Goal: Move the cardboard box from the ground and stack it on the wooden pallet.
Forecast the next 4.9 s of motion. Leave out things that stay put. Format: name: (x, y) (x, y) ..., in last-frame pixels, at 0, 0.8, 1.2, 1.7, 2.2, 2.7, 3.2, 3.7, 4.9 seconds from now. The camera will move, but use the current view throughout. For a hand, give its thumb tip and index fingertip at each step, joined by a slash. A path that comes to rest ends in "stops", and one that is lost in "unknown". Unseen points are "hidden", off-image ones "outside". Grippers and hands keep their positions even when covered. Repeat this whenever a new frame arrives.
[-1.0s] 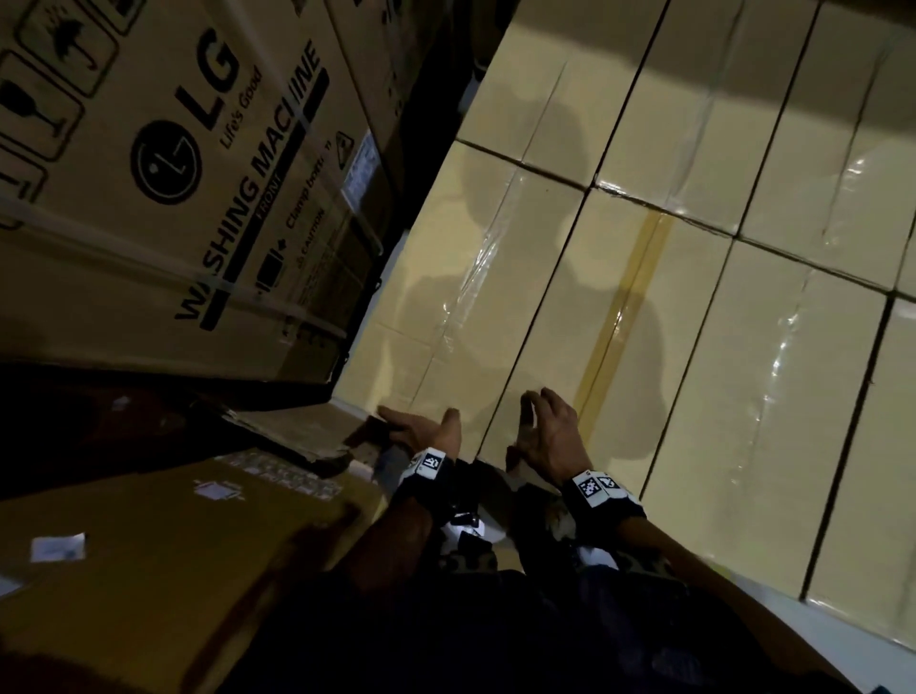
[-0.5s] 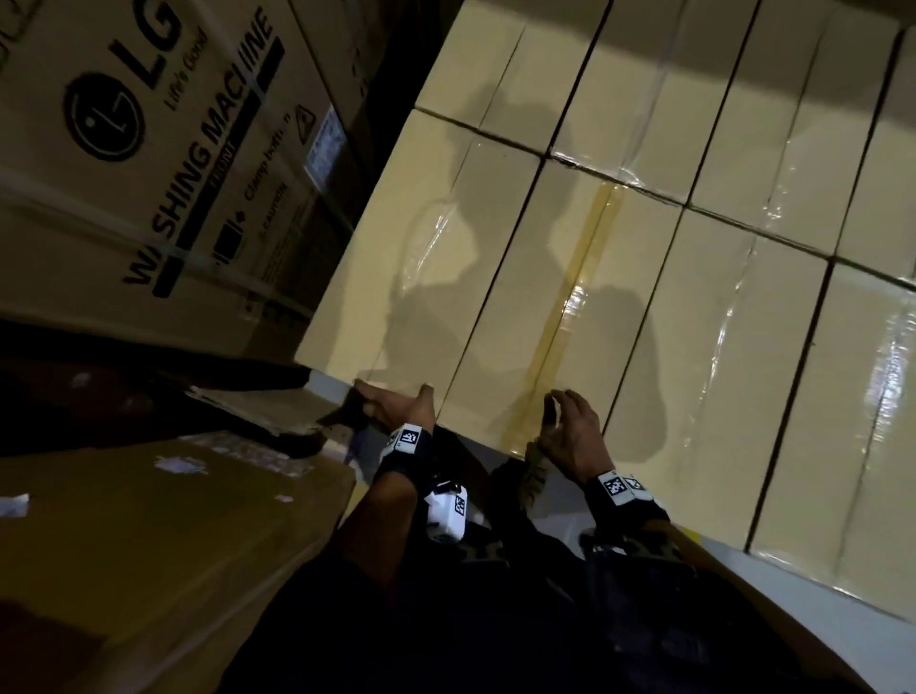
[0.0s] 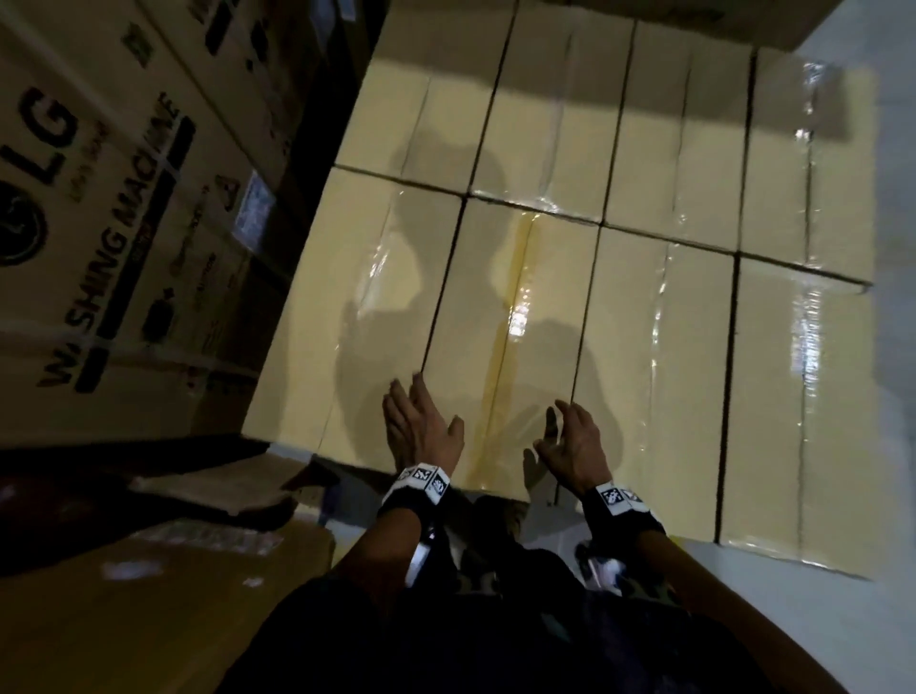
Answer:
plain cardboard box with clear tape: (801, 412) (800, 409) (783, 409) (775, 414) (776, 418) stops
left hand: (459, 422)/(413, 380) (613, 415)/(585, 360) (631, 413)/(587, 357) (628, 411)/(588, 355) (606, 302)/(579, 268) (617, 258)/(597, 214) (617, 257)/(597, 219) (616, 258)/(598, 222) (612, 354)/(597, 314)
right hand: (534, 453)/(558, 413) (705, 416)/(744, 416) (686, 412)/(751, 408) (688, 411)/(735, 403) (689, 340)/(730, 320) (696, 260)/(720, 241) (698, 260)/(720, 240) (698, 263)/(720, 241) (670, 351)/(695, 323)

